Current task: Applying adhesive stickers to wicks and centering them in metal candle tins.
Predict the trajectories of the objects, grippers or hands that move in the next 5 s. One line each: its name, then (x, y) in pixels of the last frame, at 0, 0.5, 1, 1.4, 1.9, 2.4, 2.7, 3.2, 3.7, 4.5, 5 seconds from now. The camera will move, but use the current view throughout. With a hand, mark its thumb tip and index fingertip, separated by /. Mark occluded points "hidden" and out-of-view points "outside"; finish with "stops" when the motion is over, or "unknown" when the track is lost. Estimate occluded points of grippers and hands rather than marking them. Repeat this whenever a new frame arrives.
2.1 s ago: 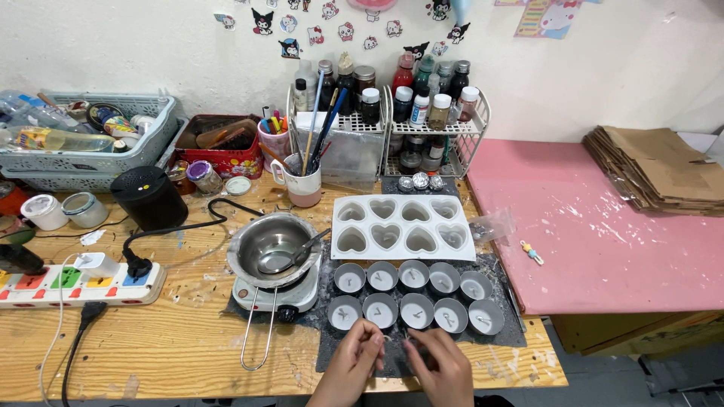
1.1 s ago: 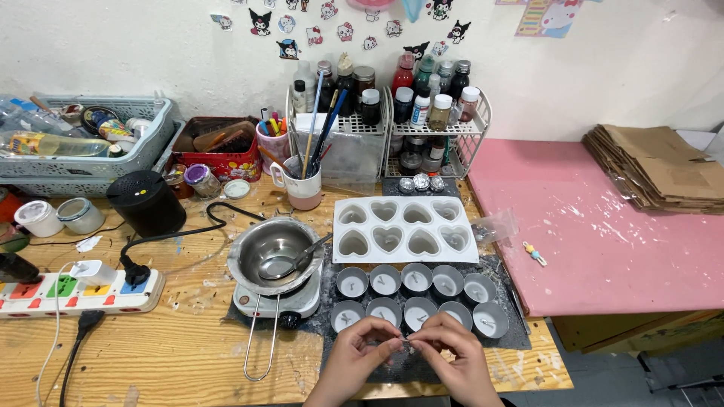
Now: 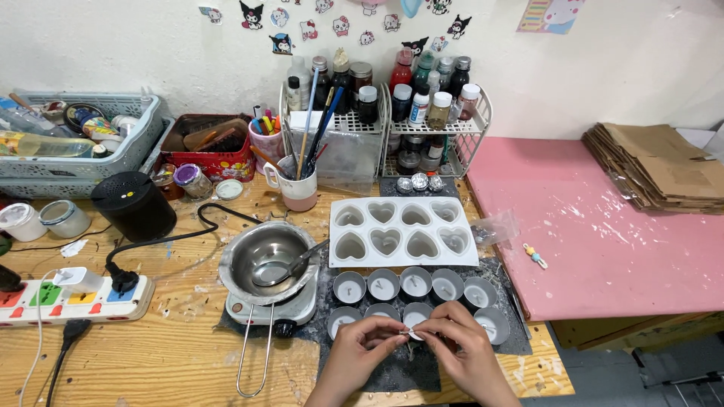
short candle wick with metal base: (409, 331) (409, 311) (417, 279) (409, 281) (406, 277) (394, 209) (381, 206) (380, 208) (380, 208) (380, 209) (385, 217)
left hand: (400, 341)/(403, 329) (402, 322)/(404, 309) (387, 298)/(385, 281) (403, 295)/(403, 281) (401, 291)/(402, 277) (397, 289)/(385, 262) (397, 291)/(378, 264) (396, 289)/(378, 263) (396, 288)/(378, 263) (394, 290)/(377, 264) (386, 290)/(386, 273)
right hand: (423, 336)/(420, 327) (423, 315)/(418, 304) (433, 284)/(426, 276) (423, 289)/(417, 277) (418, 283)/(415, 274) (401, 210)/(400, 207) (383, 206)/(385, 204) (384, 210)/(384, 207) (384, 210)/(385, 207) (385, 210)/(385, 209) (421, 262)/(422, 252)

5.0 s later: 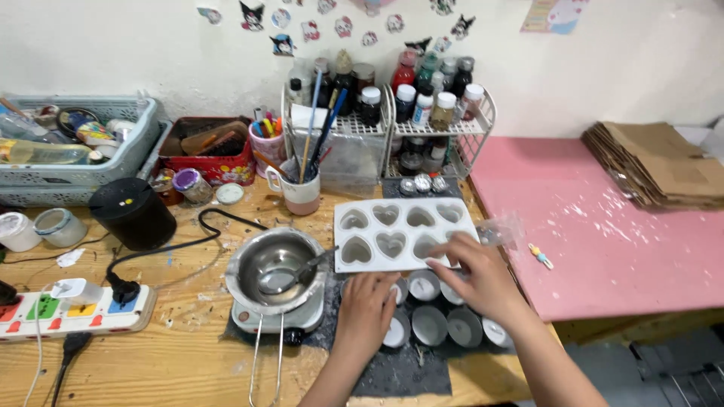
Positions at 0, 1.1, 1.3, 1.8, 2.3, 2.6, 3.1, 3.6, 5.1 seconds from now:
short candle wick with metal base: (420, 355) (418, 368) (416, 362) (417, 346) (424, 347) (422, 347) (432, 341) (425, 333) (429, 339)
left hand: (395, 294)/(395, 277) (417, 362)/(420, 356) (417, 359)/(421, 354) (419, 354)/(412, 350) (425, 358)/(422, 347) (428, 362)/(424, 351) (399, 329)/(401, 328) (427, 344)/(418, 338) (434, 352)/(427, 343)
right hand: (432, 266)/(433, 256) (427, 385)/(432, 367) (427, 378)/(430, 360) (425, 368)/(429, 354) (430, 356)/(424, 340) (429, 361)/(423, 351) (435, 349)/(439, 338) (435, 342)/(430, 330) (441, 349)/(441, 339)

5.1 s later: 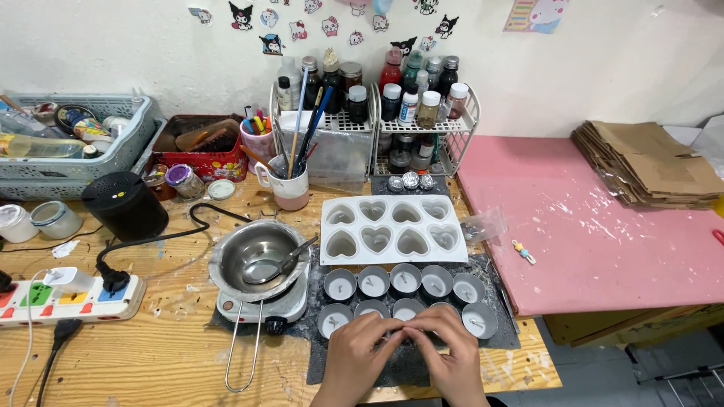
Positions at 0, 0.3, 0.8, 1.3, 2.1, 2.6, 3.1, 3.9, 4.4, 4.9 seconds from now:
left hand: (404, 333)/(398, 326) (371, 307)/(389, 314) (395, 328)/(400, 328) (400, 323)/(399, 317) (399, 327)/(401, 322) (398, 339)/(398, 321) (400, 340)/(399, 322) stops
right hand: (411, 332)/(411, 322) (426, 319)/(425, 313) (417, 331)/(417, 323) (419, 329)/(422, 322) (413, 333)/(418, 325) (413, 338)/(412, 322) (418, 336)/(416, 325) (422, 332)/(422, 319) stops

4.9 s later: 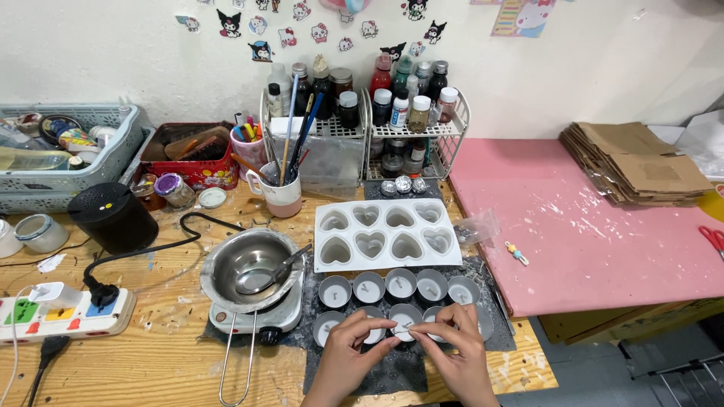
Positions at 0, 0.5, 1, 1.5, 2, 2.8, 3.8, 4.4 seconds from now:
left hand: (396, 344)/(394, 325) (399, 344)/(396, 328) (399, 343)/(397, 327) (398, 344)/(396, 328) (396, 344)/(394, 329) (389, 340)/(390, 330) (370, 330)/(366, 343) (392, 342)/(396, 340)

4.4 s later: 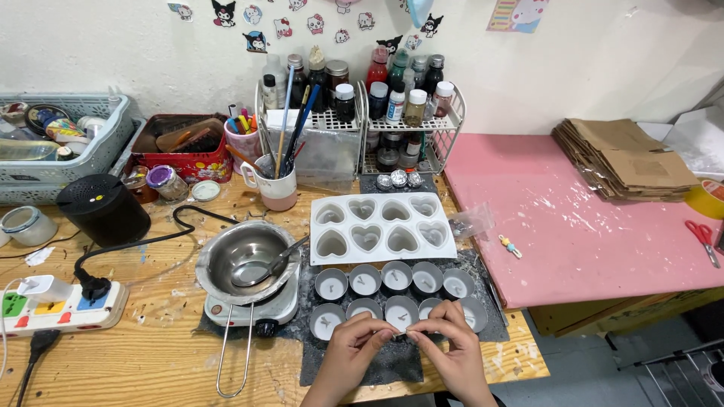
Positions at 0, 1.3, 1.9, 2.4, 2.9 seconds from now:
short candle wick with metal base: (402, 332) (432, 290) (413, 218) (401, 222) (397, 233)
left hand: (390, 334)/(394, 332) (392, 335)/(393, 328) (395, 351)/(399, 348) (387, 341)/(397, 345) (388, 339)/(397, 343)
right hand: (411, 338)/(412, 330) (440, 297)/(441, 287) (421, 221)/(421, 215) (405, 223)/(407, 219) (402, 237)/(402, 233)

